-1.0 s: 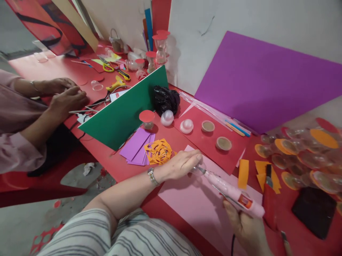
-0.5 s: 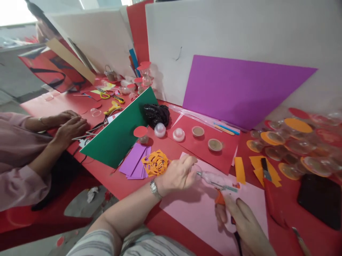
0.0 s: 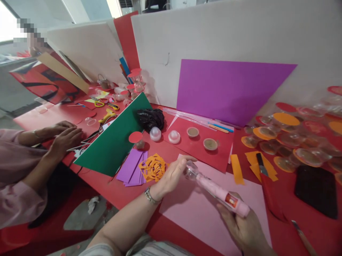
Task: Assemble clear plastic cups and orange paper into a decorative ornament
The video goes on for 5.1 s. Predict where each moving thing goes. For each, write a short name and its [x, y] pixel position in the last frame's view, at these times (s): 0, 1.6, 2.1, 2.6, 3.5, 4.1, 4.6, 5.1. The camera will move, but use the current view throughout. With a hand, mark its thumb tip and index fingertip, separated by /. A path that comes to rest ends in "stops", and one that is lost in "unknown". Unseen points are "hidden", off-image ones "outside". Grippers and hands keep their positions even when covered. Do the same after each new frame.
pink hot glue gun: [220, 193] [248, 191] [237, 191] [226, 192] [239, 189] [235, 190] [228, 190] [229, 189]
clear plastic cup: [190, 169] [177, 161] [184, 167] [188, 168] [179, 159] [184, 163] [187, 167] [187, 165]
left hand: [186, 158]/[196, 163] [171, 149]/[179, 156] [182, 153]/[188, 163] [185, 158]/[190, 164] [175, 152]/[180, 156] [178, 152]/[186, 158] [187, 160]/[189, 161] [188, 161]/[188, 160]
right hand: [219, 201]/[218, 204] [240, 195]/[238, 219] unknown

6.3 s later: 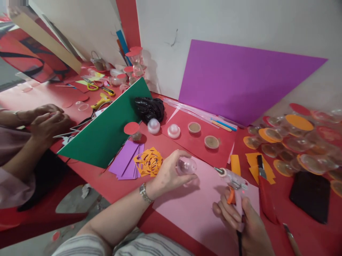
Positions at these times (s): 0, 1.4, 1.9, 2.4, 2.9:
pink hot glue gun: [236, 187] hidden [248, 188] stops
clear plastic cup: [188, 166] [189, 170] [183, 160] [181, 159] [186, 161]
left hand: [197, 177]/[189, 160] [191, 179]/[191, 167] [175, 156]/[184, 155] [175, 154]/[183, 156] [187, 163]/[189, 157]

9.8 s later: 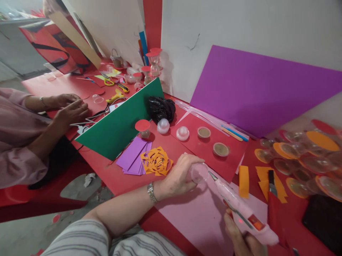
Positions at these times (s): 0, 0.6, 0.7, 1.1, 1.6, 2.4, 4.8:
clear plastic cup: [196, 173] [196, 171] [196, 171] [196, 171] [198, 175] [200, 176] [202, 169]
right hand: [233, 226]/[217, 219] [231, 226]/[216, 219] [230, 225]/[216, 220] [230, 224]/[218, 221] [223, 222]/[219, 217] unknown

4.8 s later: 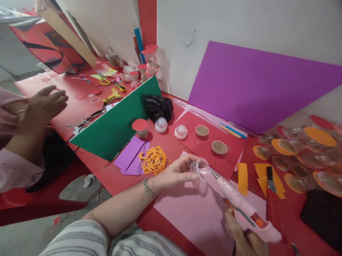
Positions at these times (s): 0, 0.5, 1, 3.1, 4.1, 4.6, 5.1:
left hand: [199, 179]/[202, 165] [198, 174]/[199, 163] [196, 171]/[200, 163] [196, 168]/[201, 163] [194, 164]/[199, 158] [195, 165]/[201, 161] [193, 162]/[198, 159]

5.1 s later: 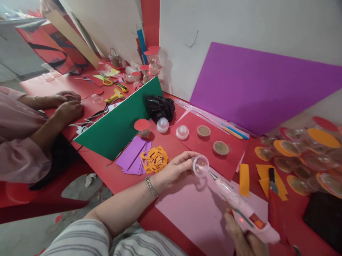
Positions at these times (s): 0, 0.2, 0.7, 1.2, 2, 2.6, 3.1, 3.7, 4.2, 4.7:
right hand: [233, 225]/[220, 217] [231, 226]/[215, 219] [232, 225]/[215, 218] [230, 223]/[218, 215] [228, 224]/[216, 216] [223, 220]/[218, 215] [223, 222]/[217, 217] [220, 222]/[218, 213] [226, 224]/[220, 217] unknown

